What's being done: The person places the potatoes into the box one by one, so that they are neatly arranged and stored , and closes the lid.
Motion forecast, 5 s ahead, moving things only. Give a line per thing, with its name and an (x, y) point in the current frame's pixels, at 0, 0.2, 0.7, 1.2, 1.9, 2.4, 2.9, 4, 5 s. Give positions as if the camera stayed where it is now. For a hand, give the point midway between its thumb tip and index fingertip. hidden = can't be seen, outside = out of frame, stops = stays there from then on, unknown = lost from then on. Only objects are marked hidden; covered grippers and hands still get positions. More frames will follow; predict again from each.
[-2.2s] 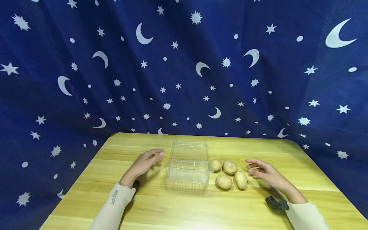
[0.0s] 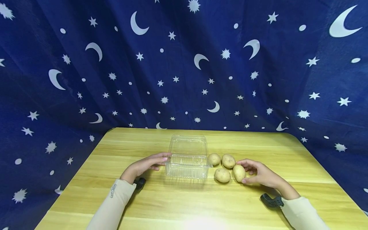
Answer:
pale oval potato: (239, 173) (239, 173) (240, 174) (241, 172) (242, 170) (241, 168) (240, 167) (236, 165) (228, 163)
right hand: (245, 175) (245, 174) (245, 175) (247, 173) (247, 171) (246, 169) (245, 168) (242, 166) (233, 164)

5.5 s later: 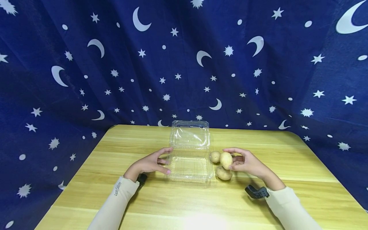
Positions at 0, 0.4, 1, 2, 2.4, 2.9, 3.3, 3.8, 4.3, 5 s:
pale oval potato: (227, 160) (223, 160) (219, 160) (211, 160) (208, 159) (204, 159) (201, 159) (198, 160) (195, 161) (189, 162)
right hand: (232, 161) (229, 161) (224, 161) (215, 160) (213, 159) (209, 160) (205, 159) (202, 160) (199, 161) (193, 162)

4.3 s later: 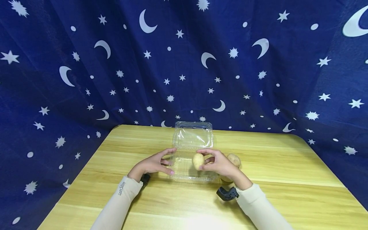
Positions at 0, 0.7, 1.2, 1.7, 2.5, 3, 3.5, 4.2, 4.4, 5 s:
pale oval potato: (198, 162) (192, 163) (189, 163) (186, 163) (183, 166) (181, 167) stops
right hand: (202, 162) (196, 163) (193, 163) (190, 164) (187, 167) (185, 169) stops

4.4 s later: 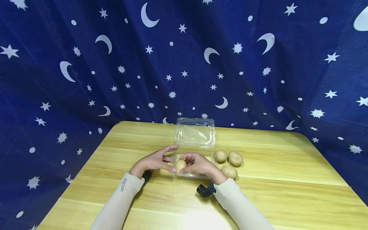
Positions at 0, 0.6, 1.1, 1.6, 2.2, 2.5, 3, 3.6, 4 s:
right hand: (184, 168) (185, 167) (187, 163) (190, 161) (194, 160) (197, 161) (201, 160) (206, 159) (209, 158)

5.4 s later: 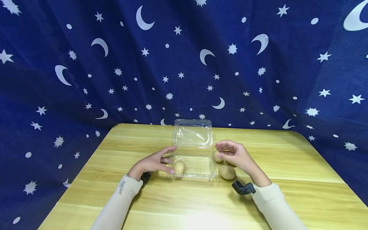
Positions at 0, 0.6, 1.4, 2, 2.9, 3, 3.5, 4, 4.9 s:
right hand: (222, 151) (229, 149) (235, 147) (236, 151) (238, 157) (238, 157) (238, 158) (239, 158) (240, 155)

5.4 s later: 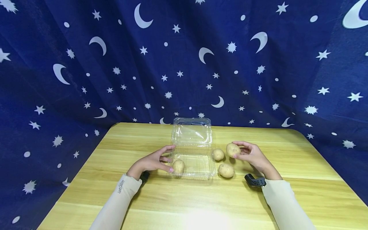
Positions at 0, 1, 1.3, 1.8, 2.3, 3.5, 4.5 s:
round speckled potato: (233, 150) (228, 149) (225, 149) (221, 150) (218, 151) (211, 152) (202, 152)
right hand: (238, 150) (233, 149) (231, 149) (226, 150) (222, 152) (215, 152) (206, 152)

